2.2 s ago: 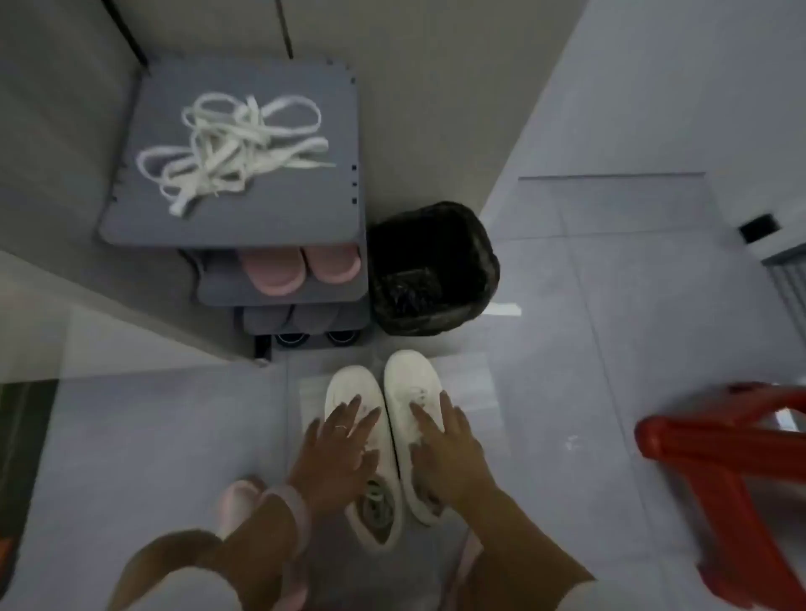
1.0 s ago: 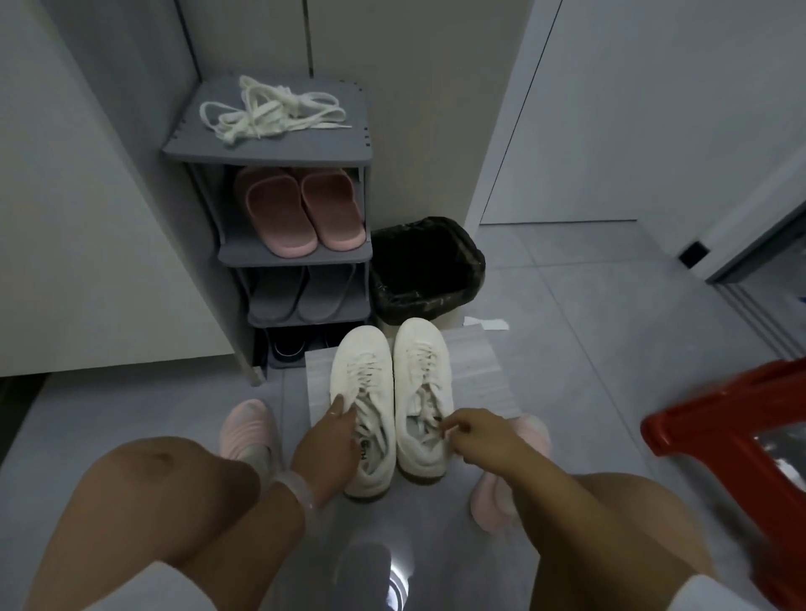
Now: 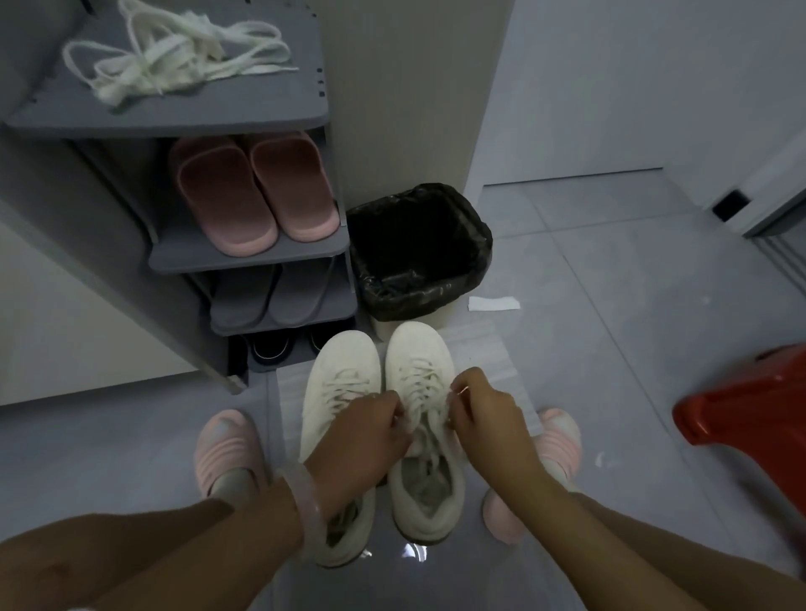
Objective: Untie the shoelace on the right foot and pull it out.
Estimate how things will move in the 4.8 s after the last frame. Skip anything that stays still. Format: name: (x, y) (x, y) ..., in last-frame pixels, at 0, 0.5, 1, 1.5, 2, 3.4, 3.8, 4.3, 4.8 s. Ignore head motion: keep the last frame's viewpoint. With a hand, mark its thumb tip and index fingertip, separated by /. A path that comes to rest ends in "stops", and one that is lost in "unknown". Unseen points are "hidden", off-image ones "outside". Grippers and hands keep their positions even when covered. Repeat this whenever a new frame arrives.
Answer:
white shoelace: (427, 402) (438, 399) (445, 397) (429, 400) (460, 391) (423, 397) (410, 383) (406, 374) (414, 390)
left hand: (412, 418)/(405, 411) (410, 425)/(409, 406) (409, 425)/(406, 410) (410, 422)/(405, 408) (409, 426)/(404, 416) (418, 377)/(404, 375) (384, 344)/(385, 349) (356, 317)/(367, 328) (378, 384)/(390, 336)
right hand: (447, 387)/(450, 385) (471, 373)/(471, 374) (499, 366)/(495, 367) (450, 455)/(451, 430) (567, 337)/(561, 336) (434, 422)/(433, 390) (438, 422)/(436, 394) (436, 421)/(436, 397) (447, 400)/(434, 378)

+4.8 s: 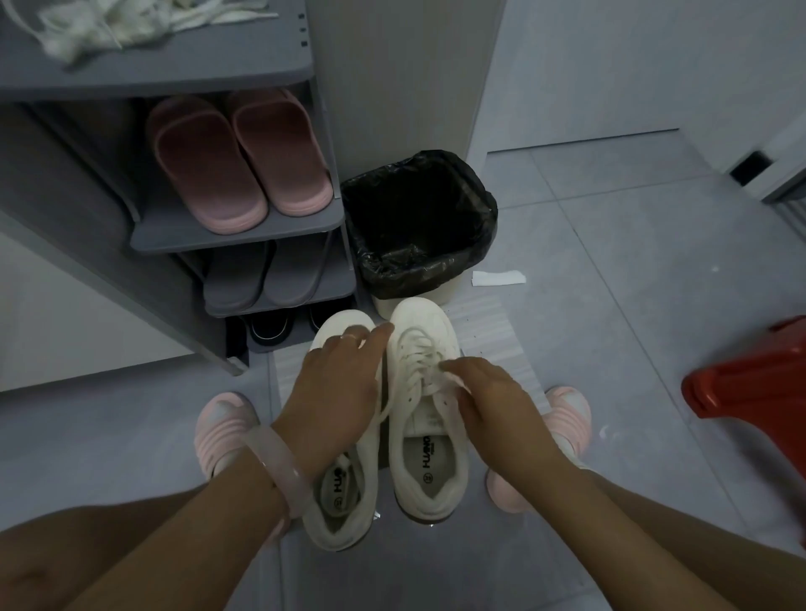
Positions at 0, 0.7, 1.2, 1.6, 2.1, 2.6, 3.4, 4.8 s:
white shoelace: (417, 369) (425, 365) (432, 370) (426, 373) (435, 369) (438, 369) (444, 373) (443, 362)
left hand: (378, 366)/(390, 316) (400, 404)/(404, 396) (405, 401)/(403, 398) (407, 400)/(399, 399) (409, 401)/(401, 395) (401, 397)/(402, 390) (401, 398)/(398, 400) (433, 374)/(427, 393)
right hand: (451, 381)/(437, 358) (461, 417)/(454, 389) (466, 396)/(458, 375) (451, 386)/(444, 387) (455, 375)/(454, 386) (444, 381)/(455, 396) (478, 347)/(478, 361) (404, 415)/(435, 349)

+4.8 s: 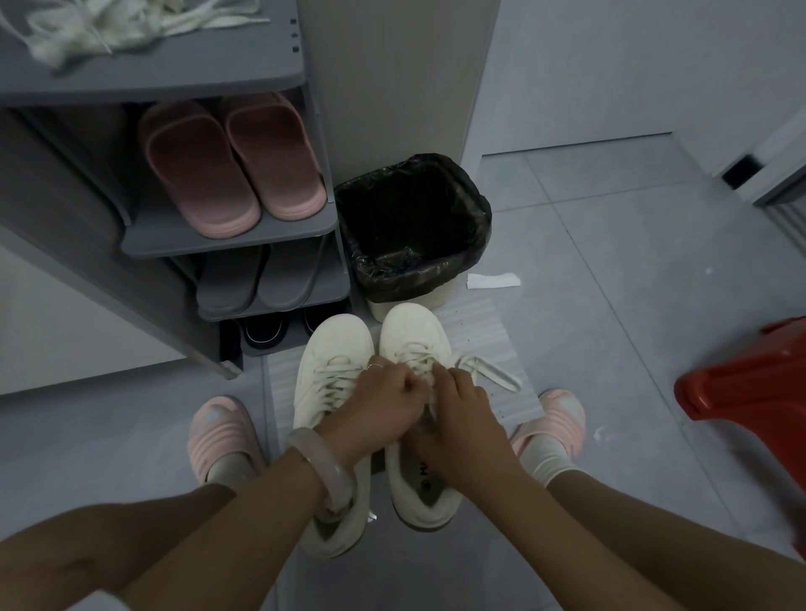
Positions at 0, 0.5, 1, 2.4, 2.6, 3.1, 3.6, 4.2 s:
white shoelace: (436, 367) (426, 369) (429, 370) (410, 361) (415, 356) (412, 363) (408, 368) (420, 379)
left hand: (426, 378)/(420, 398) (403, 373)/(402, 364) (406, 353)/(406, 354) (342, 268)/(354, 283) (381, 301)/(383, 297) (417, 407)/(406, 388) (392, 409)/(391, 403) (387, 414)/(388, 424)
right hand: (397, 420)/(428, 353) (401, 421)/(442, 365) (395, 426)/(452, 351) (397, 430)/(450, 351) (391, 430)/(444, 352) (443, 383)/(439, 377) (421, 383)/(438, 392) (449, 380)/(436, 354)

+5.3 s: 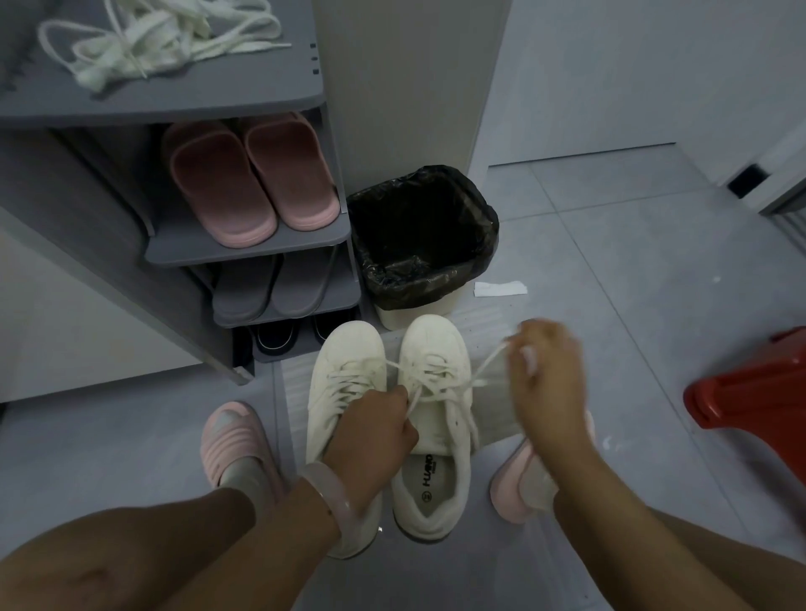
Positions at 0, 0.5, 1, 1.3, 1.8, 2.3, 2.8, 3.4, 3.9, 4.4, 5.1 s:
white shoelace: (455, 383) (447, 383) (463, 389) (467, 396) (470, 398) (468, 398) (461, 392) (461, 392) (425, 381) (416, 379) (460, 383)
left hand: (404, 415)/(403, 416) (416, 413)/(406, 412) (431, 378)/(412, 396) (421, 375)/(423, 377) (440, 374)/(436, 396) (430, 391)/(427, 397) (426, 377)/(416, 394) (413, 334)/(413, 353) (381, 327)/(376, 324) (415, 417)/(409, 424) (401, 399)/(408, 356)
right hand: (518, 348)/(509, 346) (468, 414)/(467, 396) (511, 369)/(508, 353) (397, 477)/(413, 431) (420, 501)/(424, 480) (426, 491)/(426, 466) (428, 492)/(428, 468) (426, 509)/(429, 485) (451, 387)/(430, 368) (453, 381)/(439, 366) (538, 346)/(550, 352)

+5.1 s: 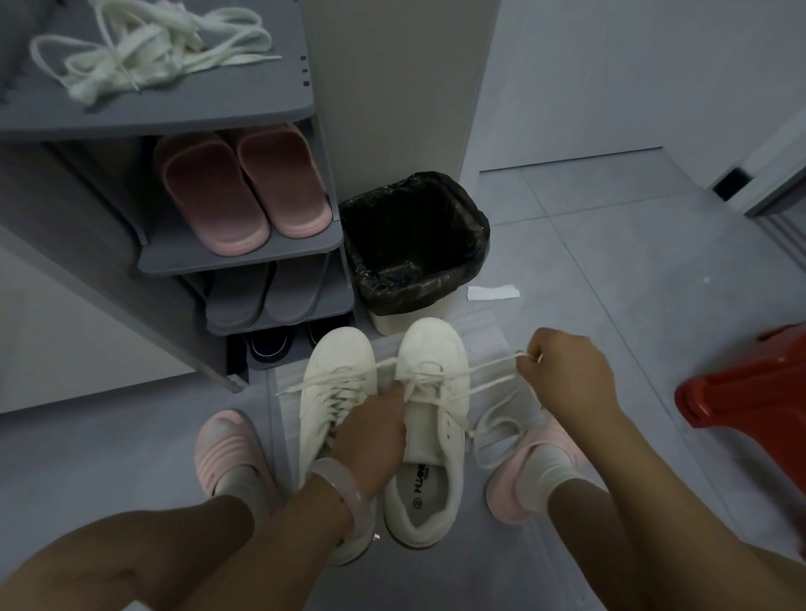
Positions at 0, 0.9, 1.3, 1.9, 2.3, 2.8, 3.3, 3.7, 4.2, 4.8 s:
left hand: (394, 404)/(401, 361) (398, 416)/(405, 380) (404, 416)/(408, 380) (419, 378)/(409, 386) (425, 387)/(419, 389) (419, 362)/(415, 371) (421, 344)/(420, 333) (407, 387)/(413, 384) (407, 379)/(399, 390) (404, 343)/(404, 358)
right hand: (528, 349)/(540, 355) (542, 333)/(543, 318) (457, 431)/(455, 407) (490, 361)/(493, 320) (452, 394)/(448, 367) (444, 391)/(452, 362) (400, 483)/(416, 456) (400, 473)/(410, 442) (411, 468)/(411, 446) (414, 475)/(413, 455)

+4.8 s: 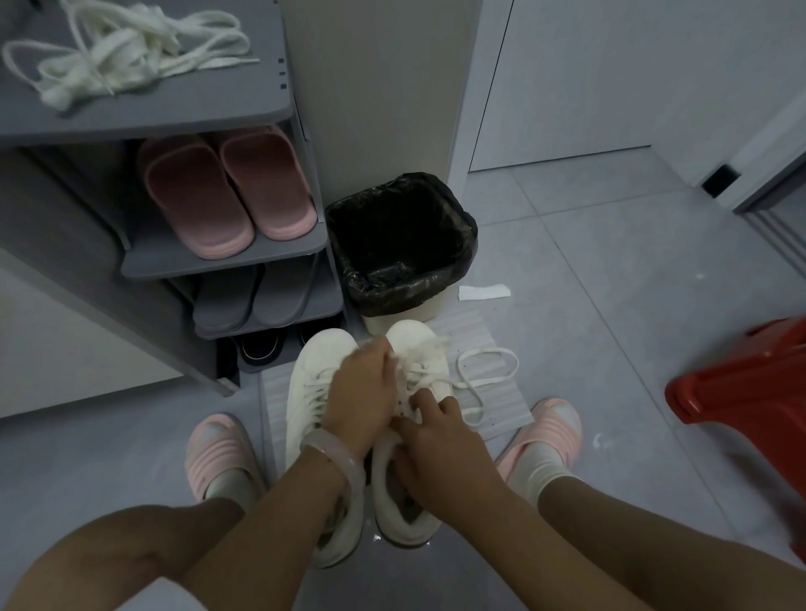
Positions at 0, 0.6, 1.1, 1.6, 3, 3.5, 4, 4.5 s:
white shoelace: (437, 377) (433, 378) (412, 369) (405, 369) (433, 386) (426, 382) (438, 389) (441, 381)
left hand: (388, 344)/(388, 359) (390, 352)/(390, 361) (403, 380)/(393, 359) (393, 406)/(413, 378) (384, 415)/(405, 380) (386, 418)/(408, 382) (414, 404)/(413, 380) (400, 373)/(398, 368)
right hand: (399, 476)/(398, 456) (400, 477)/(398, 462) (425, 369)/(419, 364) (425, 370)/(422, 361) (465, 364)/(464, 361) (446, 421)/(441, 398) (463, 400)/(455, 372) (471, 362)/(474, 344)

